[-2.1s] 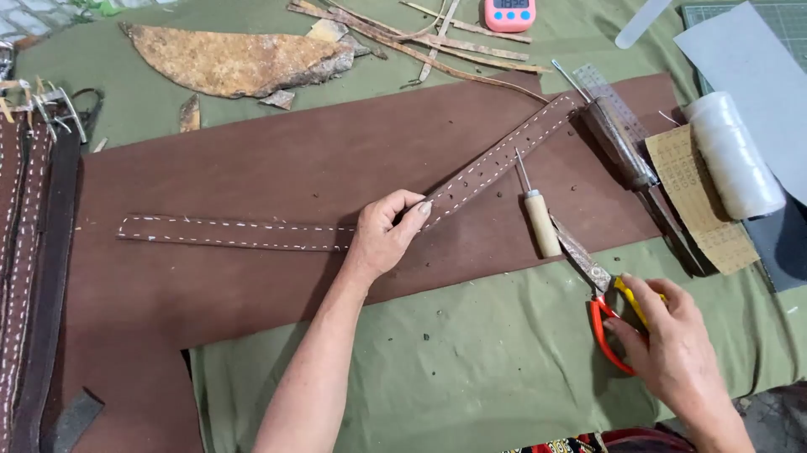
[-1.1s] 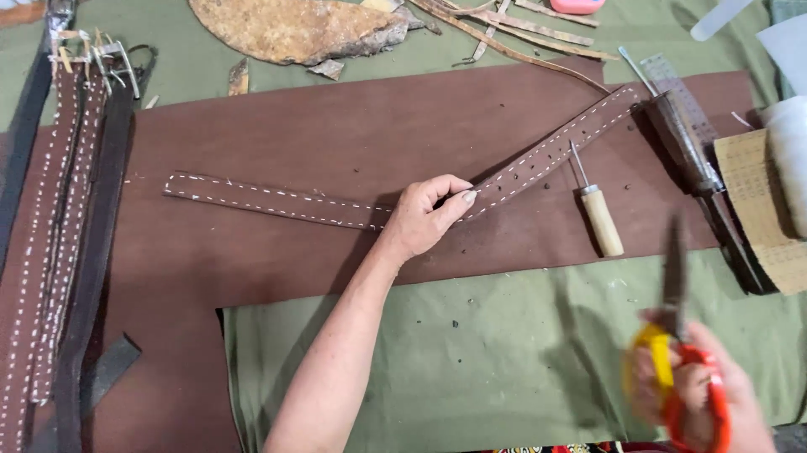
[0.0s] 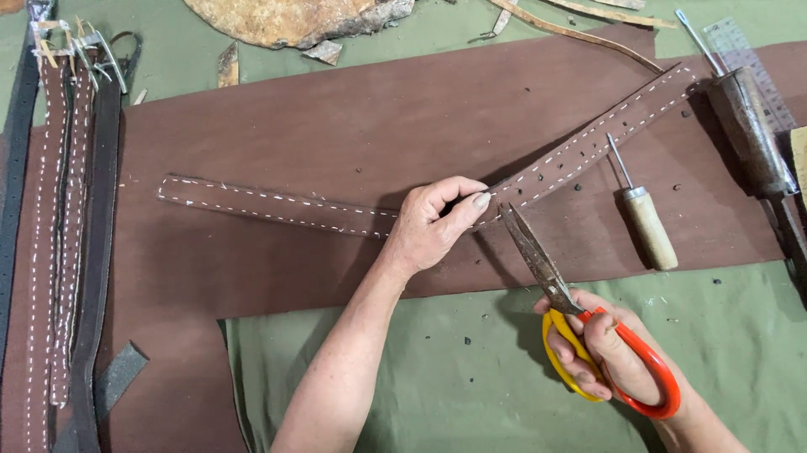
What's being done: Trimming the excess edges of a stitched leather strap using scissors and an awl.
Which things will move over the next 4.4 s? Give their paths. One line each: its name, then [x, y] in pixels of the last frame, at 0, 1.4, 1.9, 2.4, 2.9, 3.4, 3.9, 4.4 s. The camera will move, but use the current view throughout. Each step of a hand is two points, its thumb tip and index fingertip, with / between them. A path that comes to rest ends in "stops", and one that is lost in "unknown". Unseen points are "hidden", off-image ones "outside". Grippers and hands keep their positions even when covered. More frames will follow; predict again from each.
scissors with red and yellow handles: [565, 305] [580, 288] [571, 293] [568, 294] [563, 294] [564, 291] [556, 298] [573, 318]
brown leather strap with white stitching and holes: [441, 223] [433, 225] [426, 227] [427, 226] [414, 225] [409, 225] stops
left hand: [482, 198]/[490, 206] [486, 201]/[490, 207] [481, 200]/[482, 211] [483, 198]/[489, 205] [475, 191]/[474, 211] [476, 188]/[478, 206] [479, 199]/[489, 200] [479, 197]/[488, 196]
right hand: [603, 309]/[533, 315] [564, 302]/[571, 326] [542, 300]/[582, 322] [551, 310]/[544, 315] [542, 312]/[553, 304] [534, 301]/[546, 312] [547, 303]/[535, 306] [581, 330]/[546, 324]

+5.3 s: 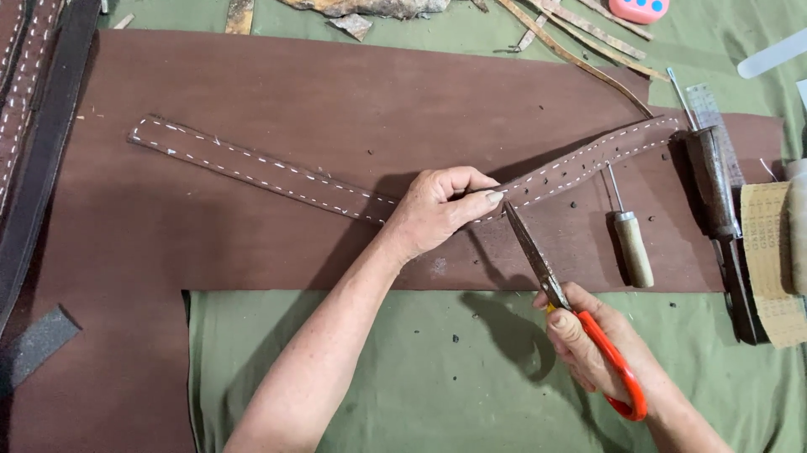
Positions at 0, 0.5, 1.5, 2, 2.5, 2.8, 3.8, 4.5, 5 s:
scissors with red and yellow handles: [560, 299] [566, 297] [563, 303] [566, 298] [572, 295] [577, 287] [556, 297] [568, 298] [567, 294]
brown leather strap with white stitching and holes: [411, 213] [410, 213] [405, 208] [407, 210] [407, 215] [403, 216] [412, 215] [427, 216] [426, 215]
left hand: [501, 197]/[505, 201] [499, 195]/[502, 204] [497, 193]/[502, 202] [498, 194]/[504, 201] [498, 198]/[503, 205] [494, 196]/[493, 207] [495, 194]/[503, 181] [500, 208]/[513, 185] [496, 206]/[514, 187]
right hand: [552, 313]/[533, 312] [558, 306]/[540, 309] [567, 314]/[537, 310] [560, 313]/[542, 310] [555, 301]/[552, 316] [549, 295]/[588, 324] [532, 311]/[555, 303] [541, 313]/[566, 302] [545, 301]/[561, 301]

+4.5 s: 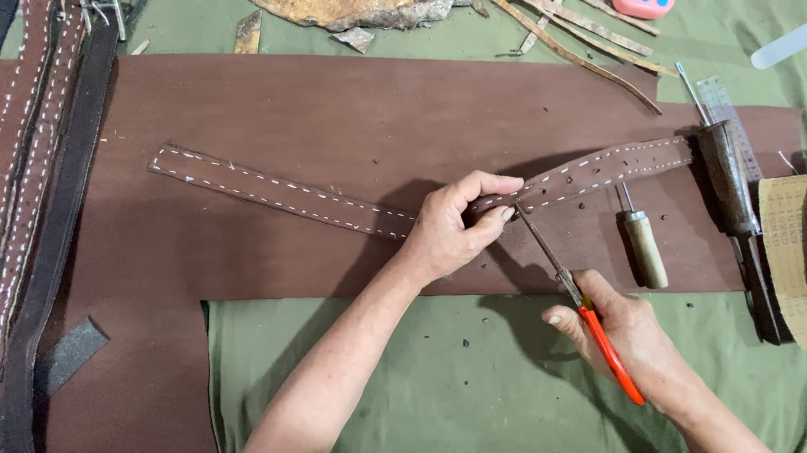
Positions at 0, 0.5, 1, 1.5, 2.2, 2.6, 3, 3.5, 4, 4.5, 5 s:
scissors with red and yellow handles: [577, 299] [577, 295] [567, 291] [542, 316] [533, 334] [524, 335] [564, 333] [542, 361] [535, 363] [531, 360] [530, 358]
brown leather strap with white stitching and holes: [426, 225] [426, 224] [435, 226] [435, 226] [435, 226] [435, 226] [435, 226] [417, 265] [418, 263] [412, 262] [410, 270]
left hand: [503, 212]/[516, 189] [500, 210]/[517, 191] [500, 260]/[502, 250] [498, 259]/[552, 261] [493, 282]/[527, 301] [493, 283]/[524, 308] [495, 264]/[503, 277] [480, 243]/[487, 270] [474, 245]/[481, 271] [478, 252]/[485, 287] [485, 261]/[485, 295]
right hand: [550, 315]/[576, 304] [554, 302]/[571, 302] [537, 298]/[543, 306] [529, 327]/[548, 361] [523, 346]/[540, 400] [503, 347]/[528, 394] [545, 343]/[540, 352] [542, 372]/[512, 371] [530, 381]/[503, 368] [520, 377]/[508, 365] [515, 374]/[505, 363]

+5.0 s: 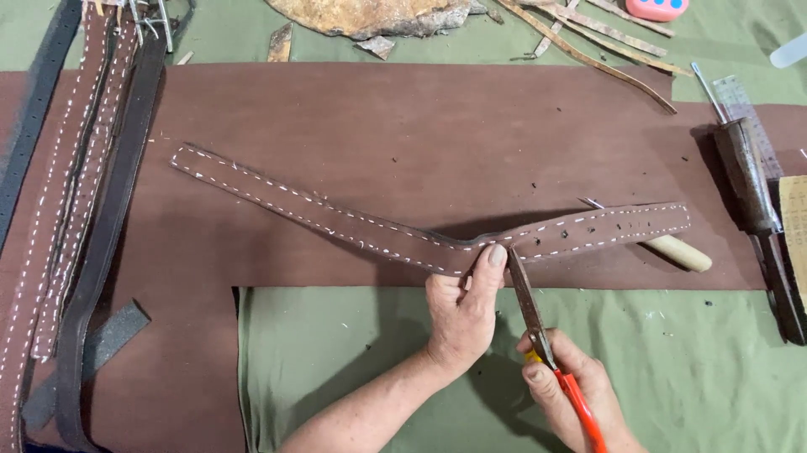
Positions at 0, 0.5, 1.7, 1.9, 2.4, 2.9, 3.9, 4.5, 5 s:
scissors with red and yellow handles: [543, 351] [549, 352] [546, 355] [544, 356] [649, 347] [581, 368] [570, 365] stops
brown leather strap with white stitching and holes: [426, 250] [438, 248] [466, 240] [466, 240] [466, 240] [477, 253] stops
left hand: [498, 251]/[498, 284] [504, 258]/[516, 289] [518, 284]/[538, 310] [517, 284]/[545, 315] [499, 269]/[504, 261] [524, 267]/[528, 251] [532, 264]/[533, 241] [539, 262]/[543, 244] [539, 258]/[541, 242]
right hand: [529, 366]/[519, 356] [522, 361]/[527, 365] [526, 370]/[518, 381] [526, 371]/[514, 379] [698, 362]/[606, 349] [623, 371]/[549, 386] [612, 365]/[543, 383] [607, 361]/[542, 379] [605, 360]/[542, 374]

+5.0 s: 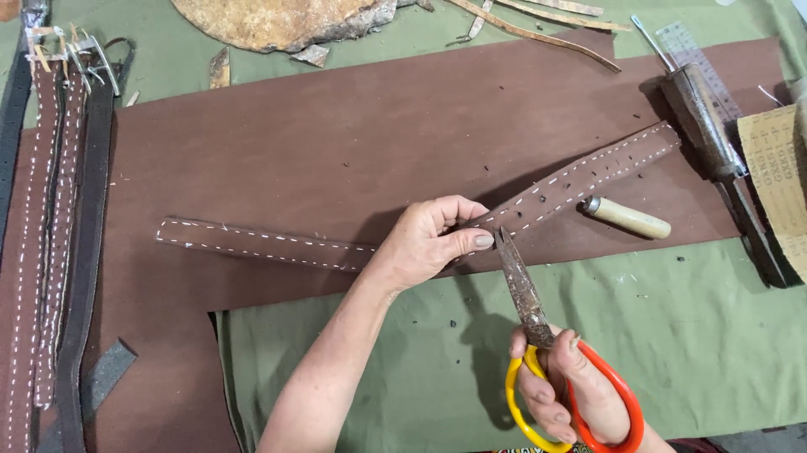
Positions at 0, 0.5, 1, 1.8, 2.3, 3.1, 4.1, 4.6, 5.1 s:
scissors with red and yellow handles: [540, 336] [538, 331] [534, 314] [536, 314] [531, 325] [557, 343] [575, 265] stops
brown leather strap with white stitching and holes: [431, 249] [426, 249] [429, 242] [436, 229] [436, 229] [406, 230] [417, 249] stops
left hand: [490, 240]/[492, 223] [496, 237]/[495, 221] [495, 226]/[476, 229] [509, 256]/[554, 254] [510, 266]/[536, 279] [469, 224]/[484, 237] [465, 247]/[501, 259] [463, 249]/[506, 255] [465, 255]/[504, 276]
right hand: [569, 330]/[515, 353] [558, 328]/[514, 352] [539, 320]/[516, 341] [554, 318]/[519, 344] [533, 337]/[514, 349] [598, 363]/[524, 360] [549, 297]/[586, 238] [555, 291]/[587, 240] [564, 308]/[577, 256]

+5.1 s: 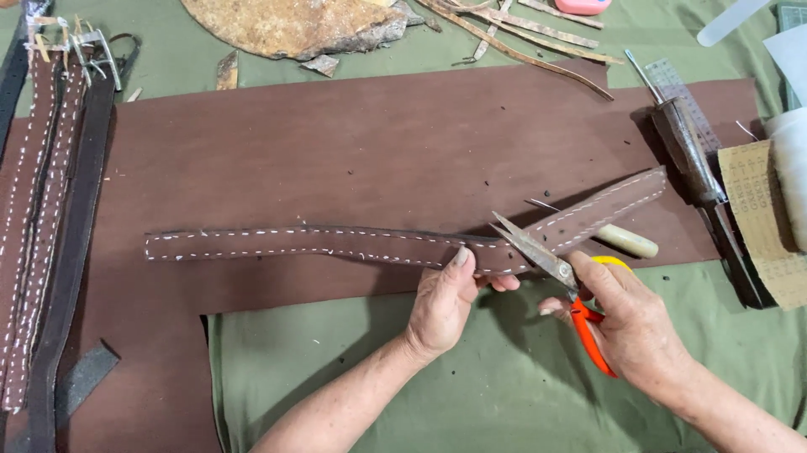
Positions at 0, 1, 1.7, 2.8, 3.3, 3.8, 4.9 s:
scissors with red and yellow handles: [566, 276] [567, 269] [565, 275] [551, 344] [542, 344] [548, 347] [538, 339]
left hand: [462, 255]/[498, 277] [464, 253]/[492, 263] [461, 251]/[501, 268] [469, 248]/[472, 279] [469, 248]/[490, 269] [479, 251]/[505, 273] [495, 272]/[528, 270]
right hand: [552, 311]/[566, 261] [547, 299]/[576, 246] [550, 306]/[578, 257] [591, 360]/[513, 360] [596, 350]/[513, 367] [601, 360]/[517, 369] [562, 347]/[518, 366]

